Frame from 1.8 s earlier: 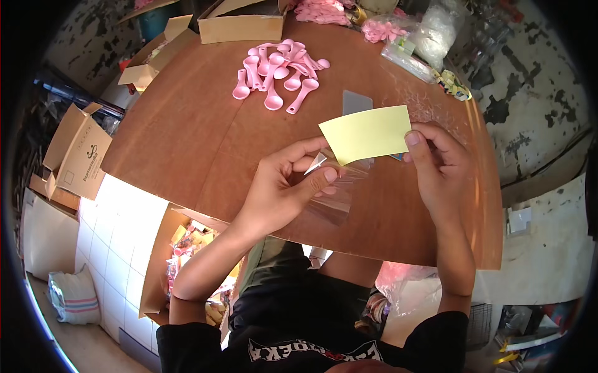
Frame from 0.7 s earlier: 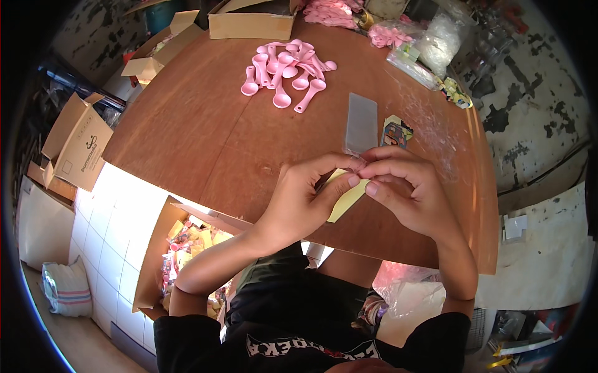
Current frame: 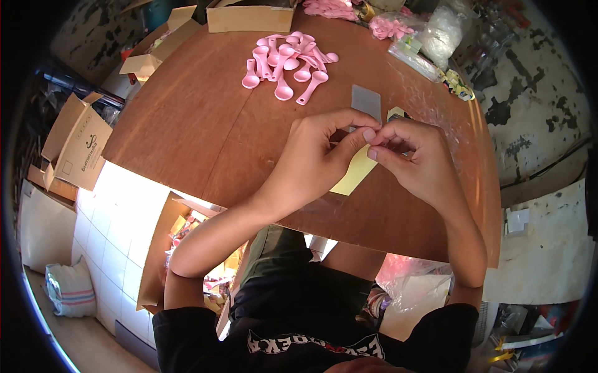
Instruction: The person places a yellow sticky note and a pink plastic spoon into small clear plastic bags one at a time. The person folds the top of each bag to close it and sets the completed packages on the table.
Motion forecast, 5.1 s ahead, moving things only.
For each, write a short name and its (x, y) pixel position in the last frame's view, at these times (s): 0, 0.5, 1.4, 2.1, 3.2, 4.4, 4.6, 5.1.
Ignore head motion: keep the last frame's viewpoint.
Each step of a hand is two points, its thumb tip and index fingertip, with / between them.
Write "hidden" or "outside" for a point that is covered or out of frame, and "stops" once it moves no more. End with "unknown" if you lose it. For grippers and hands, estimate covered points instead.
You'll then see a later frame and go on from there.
yellow-backed sticker card: (357, 170) (363, 155) (295, 189) (311, 194) (385, 150) (365, 230) (366, 195) (380, 192)
clear plastic bag: (363, 157) (370, 149) (304, 168) (321, 171) (394, 133) (383, 200) (376, 173) (389, 174)
pink plastic spoon: (313, 86) (313, 86) (313, 86) (380, 105) (404, 127) (369, 202) (369, 193) (368, 173)
left hand: (368, 135)/(373, 129) (373, 130)/(376, 127) (302, 178)/(297, 153) (319, 186)/(317, 158) (351, 175)/(332, 124) (368, 179)/(376, 167) (361, 151)/(365, 129) (385, 149)/(391, 138)
right hand: (372, 152)/(374, 143) (367, 165)/(368, 149) (328, 101)/(318, 87) (385, 104)/(389, 83) (423, 126)/(423, 105) (482, 148)/(480, 146) (457, 115)/(452, 109) (413, 172)/(406, 142)

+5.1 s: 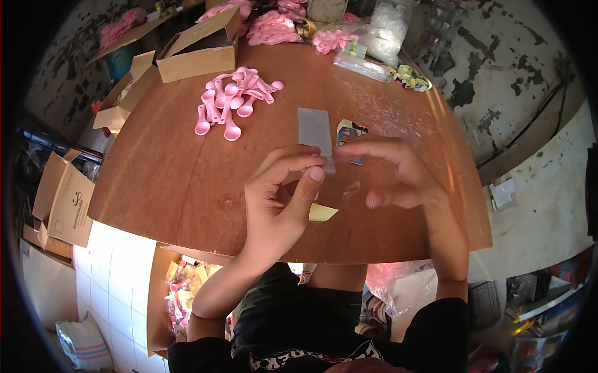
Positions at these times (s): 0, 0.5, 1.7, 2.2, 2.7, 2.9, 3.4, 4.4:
yellow-backed sticker card: (321, 213) (315, 216) (306, 229) (278, 268) hidden hidden hidden hidden
clear plastic bag: (327, 194) (318, 199) (308, 214) (281, 253) hidden hidden hidden hidden
pink plastic spoon: (302, 199) (304, 183) (295, 197) (261, 243) hidden hidden hidden hidden
clear plastic bag: hidden hidden hidden (310, 142) (315, 142) (311, 140) (312, 143) (272, 179)
left hand: (318, 171)/(323, 158) (316, 190)/(314, 166) (280, 193)/(289, 185) (267, 263)/(264, 235) (256, 320)/(262, 298) (284, 283)/(296, 256) (301, 179)/(316, 143) (287, 184)/(293, 179)
right hand: (355, 185)/(343, 156) (330, 177)/(328, 163) (338, 193)/(330, 189) (320, 236)/(316, 201) (322, 152)/(324, 149) (323, 148)/(326, 148) (326, 173)/(327, 170) (392, 228)/(396, 217)

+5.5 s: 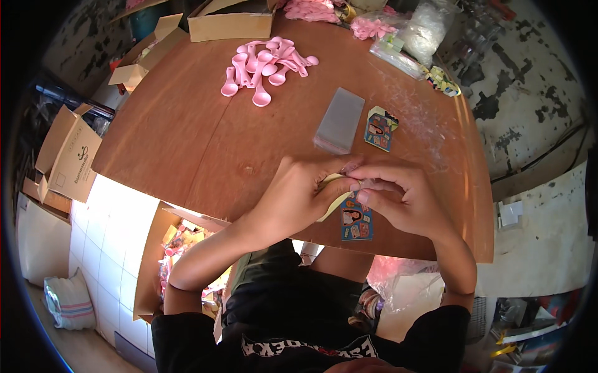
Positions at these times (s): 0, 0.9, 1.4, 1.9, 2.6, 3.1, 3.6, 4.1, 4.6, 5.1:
yellow-backed sticker card: (334, 199) (266, 199) (257, 194) (269, 194) (305, 202) (316, 200) (344, 152) (337, 214) (337, 221) (340, 198)
clear plastic bag: (344, 186) (262, 167) (248, 161) (266, 164) (315, 174) (331, 172) (361, 142) (348, 185) (364, 203) (362, 178)
pink plastic spoon: (261, 92) (261, 92) (266, 102) (326, 96) (350, 110) (348, 141) (376, 132) (342, 180) hidden hidden
left hand: (351, 183)/(355, 163) (276, 193)/(265, 160) (270, 190)/(255, 155) (283, 189)/(271, 152) (318, 196)/(309, 155) (331, 196)/(319, 155) (336, 202)/(310, 136) (350, 159)/(355, 138) (344, 190)/(356, 174) (331, 172)/(337, 144)
right hand: (362, 195)/(354, 173) (281, 109)/(280, 99) (262, 112)/(275, 107) (324, 79)/(329, 48) (358, 101)/(384, 70) (356, 130)/(371, 98) (402, 120)/(400, 107) (369, 158)/(365, 144) (385, 175)/(386, 168) (448, 144)/(448, 137)

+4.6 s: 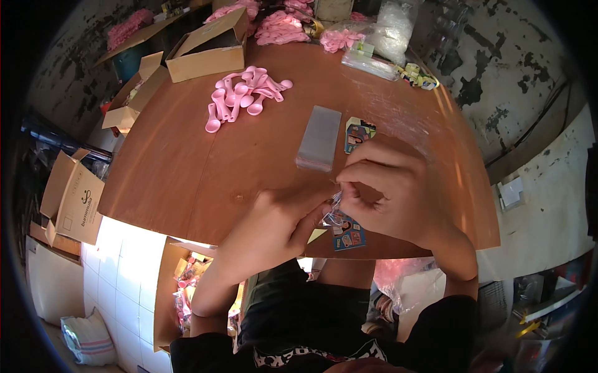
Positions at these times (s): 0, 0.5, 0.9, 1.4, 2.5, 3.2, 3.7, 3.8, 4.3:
yellow-backed sticker card: (317, 234) (313, 213) (316, 203) (315, 210) (316, 219) (261, 285) hidden hidden hidden
clear plastic bag: (331, 214) (321, 192) (320, 183) (317, 195) (317, 208) (268, 279) hidden hidden hidden
pink plastic spoon: hidden hidden hidden (302, 180) (305, 187) (259, 270) hidden hidden hidden
left hand: (320, 205)/(329, 188) (301, 191)/(302, 165) (311, 170)/(312, 159) (305, 183)/(310, 171) (290, 188)/(298, 186) (248, 283)/(251, 272) (272, 301)/(276, 278) (286, 308)/(296, 286) (298, 170)/(302, 153)
right hand: (356, 185)/(353, 178) (430, 138)/(430, 132) (343, 185)/(339, 165) (333, 180)/(330, 172) (345, 189)/(338, 185) (345, 256)/(337, 227) (316, 159)/(317, 151) (315, 154)/(317, 149) (323, 142)/(325, 144)

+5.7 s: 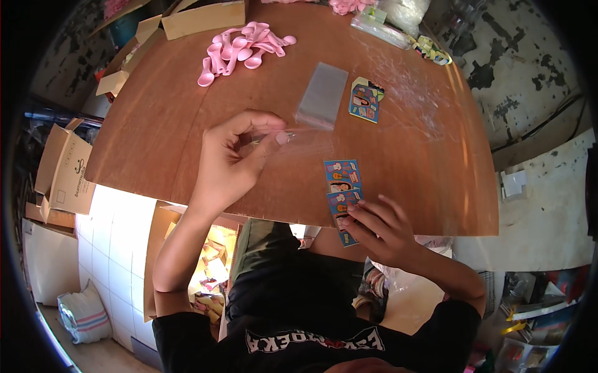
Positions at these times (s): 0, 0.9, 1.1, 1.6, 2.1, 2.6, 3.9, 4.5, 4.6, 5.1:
blue illustrated sticker card: (348, 217) (352, 121) stops
yellow-backed sticker card: (343, 176) (344, 200) (354, 233) (339, 107) (329, 110) (306, 118) (298, 171) (257, 184) (255, 188) (239, 196)
clear plastic bag: (297, 143) (259, 138) (272, 149) (285, 172) (279, 172) (268, 177) (284, 150) (233, 155) (231, 153) (193, 152)
pink plastic spoon: (254, 61) (254, 61) (254, 61) (254, 61) (254, 61) (254, 61) (254, 61) (254, 61) (254, 61) (247, 91)
left hand: (281, 137)/(281, 126) (263, 129)/(263, 115) (278, 128)/(281, 120) (297, 153)/(303, 142) (295, 142)/(299, 138) (289, 144)/(291, 137) (304, 131)/(303, 109) (267, 171)/(256, 144) (265, 174)/(254, 154) (245, 177)/(232, 146)
right hand: (353, 234)/(347, 218) (349, 237)/(344, 201) (361, 234)/(358, 221) (352, 105)/(355, 99) (336, 105)/(336, 103) (328, 97)/(331, 79) (315, 152)/(308, 136) (286, 92)/(282, 89) (282, 69)/(279, 63) (264, 96)/(253, 88)

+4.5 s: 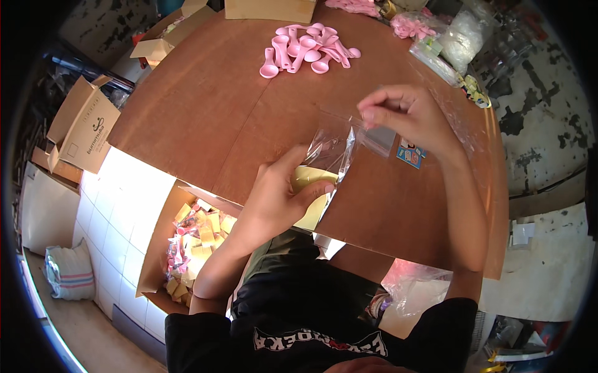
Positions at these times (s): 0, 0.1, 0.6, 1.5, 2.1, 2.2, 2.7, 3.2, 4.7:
yellow-backed sticker card: (313, 194) (309, 196) (292, 200) (316, 199) (353, 217) (357, 217) (366, 212) (384, 178) (380, 233)
clear plastic bag: (325, 168) (323, 167) (301, 167) (330, 174) (370, 192) (375, 191) (379, 188) (406, 166) (396, 202)
pink plastic spoon: (321, 65) (321, 65) (316, 96) (389, 119) (410, 179) (411, 173) (407, 175) (427, 163) (422, 212)
left hand: (331, 185)/(325, 154) (327, 187)/(319, 164) (310, 187)/(300, 151) (332, 190)/(325, 153) (373, 208)/(373, 167) (375, 205)/(375, 168) (380, 199)/(379, 160) (377, 209)/(371, 143) (383, 179)/(390, 157)
right hand: (365, 112)/(360, 107) (356, 84)/(353, 77) (330, 105)/(321, 94) (419, 127)/(413, 113) (423, 169)/(417, 155) (422, 162)/(422, 140) (419, 156)/(427, 131) (441, 159)/(445, 142) (546, 159)/(546, 155)

